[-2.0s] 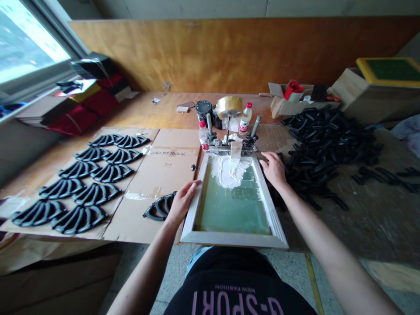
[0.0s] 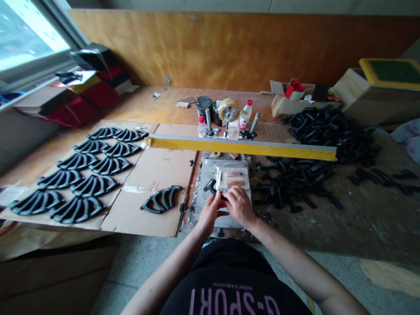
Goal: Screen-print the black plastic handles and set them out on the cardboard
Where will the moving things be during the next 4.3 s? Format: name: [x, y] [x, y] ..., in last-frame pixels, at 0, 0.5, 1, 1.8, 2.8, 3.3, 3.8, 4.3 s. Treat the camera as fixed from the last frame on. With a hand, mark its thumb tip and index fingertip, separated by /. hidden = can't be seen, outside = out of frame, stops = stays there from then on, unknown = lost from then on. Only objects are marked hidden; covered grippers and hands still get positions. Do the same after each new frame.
black plastic handle: [173, 195] [173, 195] [173, 195] [173, 195] [170, 196] [169, 195] [158, 152] [167, 126]
black plastic handle: [165, 198] [165, 198] [165, 198] [165, 198] [160, 197] [160, 194] [151, 150] [160, 125]
black plastic handle: [156, 201] [156, 201] [156, 201] [156, 201] [151, 198] [152, 195] [144, 149] [155, 124]
black plastic handle: [148, 207] [148, 207] [148, 207] [148, 207] [141, 203] [141, 200] [133, 149] [148, 123]
black plastic handle: [216, 192] [212, 198] [209, 195] [140, 216] [130, 212] [130, 207] [125, 153] [142, 125]
left hand: [219, 192]/[224, 195] [222, 203]/[224, 210] [219, 200]/[222, 207] [144, 215]/[147, 219] [173, 202]/[171, 203] [173, 203]/[164, 200] [159, 160]/[152, 156] [167, 131]/[162, 130]
right hand: [225, 198]/[223, 195] [265, 189]/[263, 187] [264, 189]/[263, 186] [238, 180]/[232, 176] [201, 196]/[196, 196] [172, 207]/[175, 208] [166, 202]/[161, 186] [166, 201]/[164, 182]

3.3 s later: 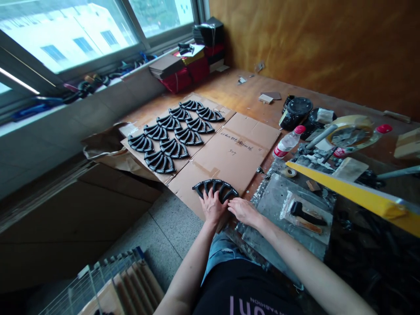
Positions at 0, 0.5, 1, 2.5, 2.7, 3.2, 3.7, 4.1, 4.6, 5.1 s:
screen-printing frame with green mesh: [364, 192] [364, 192] [364, 192] [383, 220] [310, 235] [299, 234] [305, 239] [352, 260] [382, 220] [382, 220]
small wooden squeegee: [350, 170] [350, 170] [350, 170] [350, 170] [350, 170] [325, 208] [330, 237] [391, 192] stops
black plastic handle: [230, 193] [234, 144] [245, 117] [251, 123] stops
black plastic handle: [222, 188] [229, 139] [241, 114] [245, 120] stops
black plastic handle: [215, 186] [223, 135] [236, 110] [241, 118] stops
black plastic handle: [207, 186] [216, 133] [231, 108] [236, 117] stops
black plastic handle: [199, 190] [208, 133] [226, 107] [231, 117] stops
black plastic handle: [306, 215] [306, 215] hidden [311, 218] hidden hidden hidden hidden [303, 218] [239, 190]
left hand: [226, 201]/[219, 192] [229, 152]/[224, 145] [243, 124]/[238, 120] [311, 171]/[313, 171] [294, 201]/[290, 198] [272, 209]/[265, 196] [275, 210]/[266, 197] [293, 193]/[290, 194] [303, 220]/[299, 223] [242, 192]/[231, 194]
right hand: [229, 208]/[229, 208] [220, 195]/[221, 177] [218, 192]/[222, 173] [317, 230]/[319, 216] [390, 236]/[385, 223] [322, 210]/[317, 207] [318, 227]/[310, 224] [383, 198]/[385, 190] [301, 227]/[299, 223] [368, 249]/[369, 246]

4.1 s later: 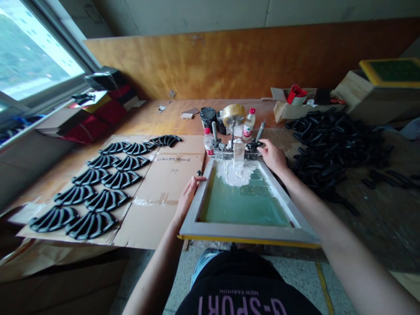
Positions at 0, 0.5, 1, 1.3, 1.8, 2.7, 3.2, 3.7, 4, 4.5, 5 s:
screen-printing frame with green mesh: [241, 197] [243, 165] [243, 165] [243, 165] [245, 175] [236, 202] [237, 203] [247, 165] stops
small wooden squeegee: [239, 152] [239, 152] [239, 152] [239, 152] [239, 152] [239, 188] [236, 158] [237, 146] stops
black plastic handle: hidden [229, 190] [185, 199] stops
black plastic handle: hidden hidden hidden [245, 183] hidden hidden hidden [238, 186] [218, 197] [177, 201] [176, 201]
left hand: [197, 178]/[205, 179] [224, 191]/[229, 195] [189, 199]/[182, 207] [192, 174]/[193, 179] [195, 165]/[204, 166] [209, 197]/[207, 190] [204, 191]/[205, 185] [208, 173]/[213, 172] [217, 195]/[224, 203] [183, 203]/[178, 208] [192, 152]/[205, 155]
right hand: [258, 151]/[258, 146] [232, 197]/[231, 195] [281, 184]/[281, 182] [247, 188]/[244, 184] [245, 187]/[242, 185] [242, 189]/[241, 191] [238, 163]/[235, 149] [242, 190]/[241, 184] [243, 190]/[238, 188] [274, 175]/[273, 172] [238, 191]/[234, 188]

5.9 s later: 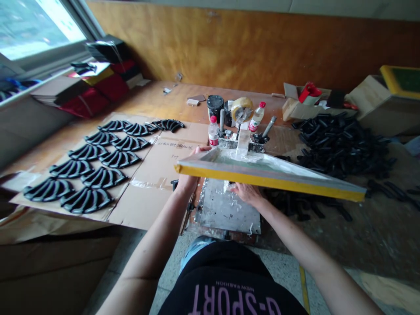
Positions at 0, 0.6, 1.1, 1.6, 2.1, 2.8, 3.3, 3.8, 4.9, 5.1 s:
screen-printing frame with green mesh: [249, 168] [253, 160] [237, 193] [236, 193] [236, 194] [254, 151] [251, 159] [251, 159] [241, 194] [237, 193]
small wooden squeegee: [243, 140] [243, 140] [243, 140] [241, 168] [240, 180] [250, 139] stops
black plastic handle: [239, 180] [240, 180] [240, 180] [240, 180] [240, 180] [240, 180] [199, 189] [167, 189] stops
left hand: [202, 152]/[210, 152] [206, 150]/[210, 151] [210, 185]/[206, 176] [210, 186]/[207, 178] [210, 186]/[207, 178] [199, 146]/[209, 146] [200, 187]/[203, 195] [173, 189]/[168, 198] [202, 175]/[208, 176] [210, 189]/[207, 180]
right hand: [231, 190]/[231, 179] [215, 202]/[213, 193] [251, 160]/[252, 145] [242, 172]/[240, 172] [242, 184]/[236, 184] [264, 165]/[264, 161] [244, 189]/[240, 189] [272, 183]/[275, 181] [273, 171]/[272, 164] [258, 161]/[261, 145]

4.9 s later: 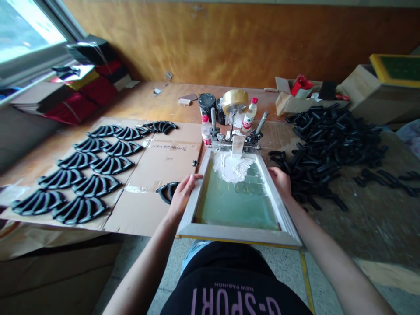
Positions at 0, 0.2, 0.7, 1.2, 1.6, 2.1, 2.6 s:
screen-printing frame with green mesh: [236, 192] [232, 192] [232, 193] [233, 195] [245, 162] [238, 153] [238, 153]
small wooden squeegee: [238, 144] [238, 144] [234, 183] [231, 164] [239, 136] stops
black plastic handle: hidden hidden hidden hidden [235, 180] [204, 193] [157, 198]
left hand: [195, 177]/[202, 177] [205, 190]/[202, 181] [205, 190]/[202, 182] [203, 188]/[200, 179] [186, 151]/[200, 152] [202, 191]/[208, 196] [165, 194]/[161, 204]
right hand: [268, 167]/[266, 160] [252, 158]/[254, 142] [237, 183]/[235, 186] [231, 170]/[227, 162] [263, 156]/[263, 152] [228, 197]/[224, 196] [280, 193]/[274, 180]

